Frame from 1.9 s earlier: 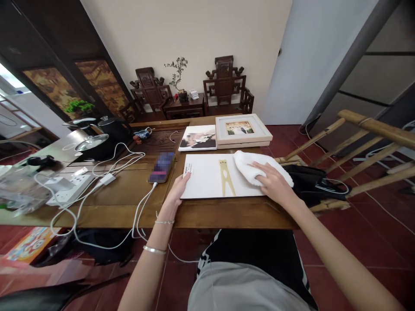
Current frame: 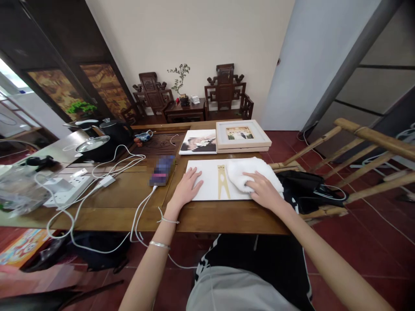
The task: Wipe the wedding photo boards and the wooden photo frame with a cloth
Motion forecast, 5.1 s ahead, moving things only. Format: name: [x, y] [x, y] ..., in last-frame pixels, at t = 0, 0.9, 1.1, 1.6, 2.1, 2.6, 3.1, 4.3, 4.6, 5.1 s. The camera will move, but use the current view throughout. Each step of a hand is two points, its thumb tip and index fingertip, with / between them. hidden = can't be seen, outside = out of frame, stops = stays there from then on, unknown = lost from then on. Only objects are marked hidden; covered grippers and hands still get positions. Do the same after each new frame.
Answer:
white cleaning cloth: [254, 176] [260, 195] [253, 178] [248, 167] [256, 186] [246, 162] [261, 197] [253, 186] [237, 162] [234, 195]
right hand: [255, 191]/[242, 189] [262, 216]/[244, 211] [253, 190]/[239, 186] [246, 177]/[236, 175] [256, 200]/[242, 197] [245, 172]/[235, 168] [264, 217]/[247, 215] [259, 203]/[243, 200] [231, 173]/[220, 166] [230, 214]/[217, 212]

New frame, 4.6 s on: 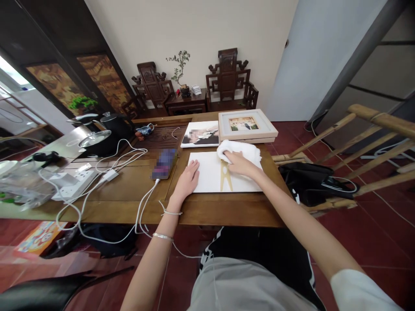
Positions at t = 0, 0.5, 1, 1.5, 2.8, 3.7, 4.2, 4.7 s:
white cleaning cloth: [240, 154] [236, 188] [227, 157] [228, 179] [226, 163] [249, 153] [261, 175] [252, 157]
right hand: [234, 166]/[222, 159] [233, 206]/[220, 205] [224, 168]/[211, 166] [222, 196]/[212, 193] [225, 174]/[215, 174] [249, 161]/[239, 160] [267, 192]/[253, 192] [252, 167]/[240, 164]

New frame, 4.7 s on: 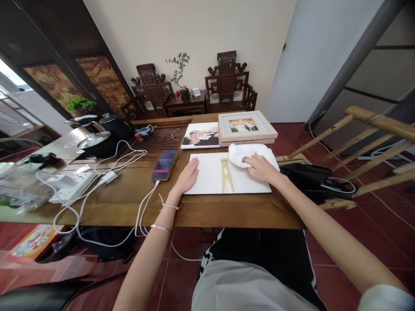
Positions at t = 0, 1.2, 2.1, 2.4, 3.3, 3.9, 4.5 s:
white cleaning cloth: [253, 157] [250, 156] [236, 154] [232, 170] [228, 163] [228, 176] [229, 177]
right hand: [253, 167]/[241, 165] [251, 165]/[240, 165] [231, 162]/[220, 158] [231, 187]/[217, 186] [224, 178]/[212, 176] [229, 193]/[214, 192] [226, 196]/[214, 194]

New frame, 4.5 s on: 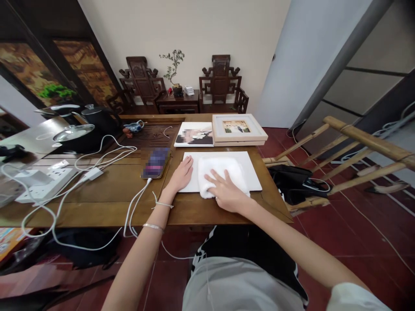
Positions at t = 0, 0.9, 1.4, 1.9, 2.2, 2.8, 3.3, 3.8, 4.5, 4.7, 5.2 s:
white cleaning cloth: [222, 176] [214, 167] [215, 171] [204, 174] [217, 170] [196, 150] [245, 155] [252, 176] [245, 163] [253, 183] [241, 152]
left hand: [192, 168]/[194, 159] [191, 168]/[195, 159] [191, 168]/[194, 159] [180, 155]/[186, 150] [193, 163]/[195, 158] [193, 168]/[198, 163] stops
right hand: [219, 194]/[207, 192] [209, 182]/[199, 179] [213, 186]/[201, 183] [200, 192]/[190, 192] [218, 184]/[208, 184] [191, 154]/[184, 151] [244, 162]/[234, 161] [254, 191]/[240, 189] [247, 176]/[234, 174] [260, 199]/[244, 199] [243, 158]/[236, 160]

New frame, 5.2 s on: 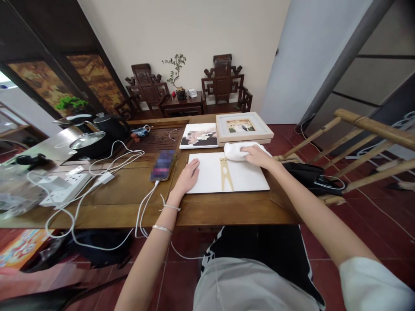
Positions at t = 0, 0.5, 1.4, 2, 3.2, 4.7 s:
white cleaning cloth: [246, 151] [254, 169] [231, 160] [229, 172] [220, 165] [209, 174]
left hand: [198, 169]/[202, 162] [198, 169]/[202, 162] [198, 169]/[202, 162] [198, 169]/[201, 162] [198, 170]/[202, 161] [187, 159]/[191, 151]
right hand: [249, 157]/[242, 159] [258, 181]/[247, 183] [228, 173]/[216, 172] [230, 189]/[216, 187] [217, 178]/[205, 175] [207, 191]/[197, 192]

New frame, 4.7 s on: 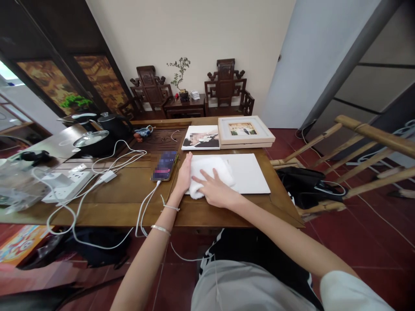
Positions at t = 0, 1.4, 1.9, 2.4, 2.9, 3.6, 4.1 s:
white cleaning cloth: [211, 175] [248, 161] [257, 178] [248, 155] [261, 182] [250, 158] [262, 186]
left hand: [189, 160]/[193, 152] [202, 172]/[204, 164] stops
right hand: [208, 192]/[198, 193] [245, 172]/[235, 170] [261, 197]/[247, 198] [248, 165]/[238, 163] [270, 201]/[259, 204] [251, 166]/[240, 166] [267, 203]/[251, 203]

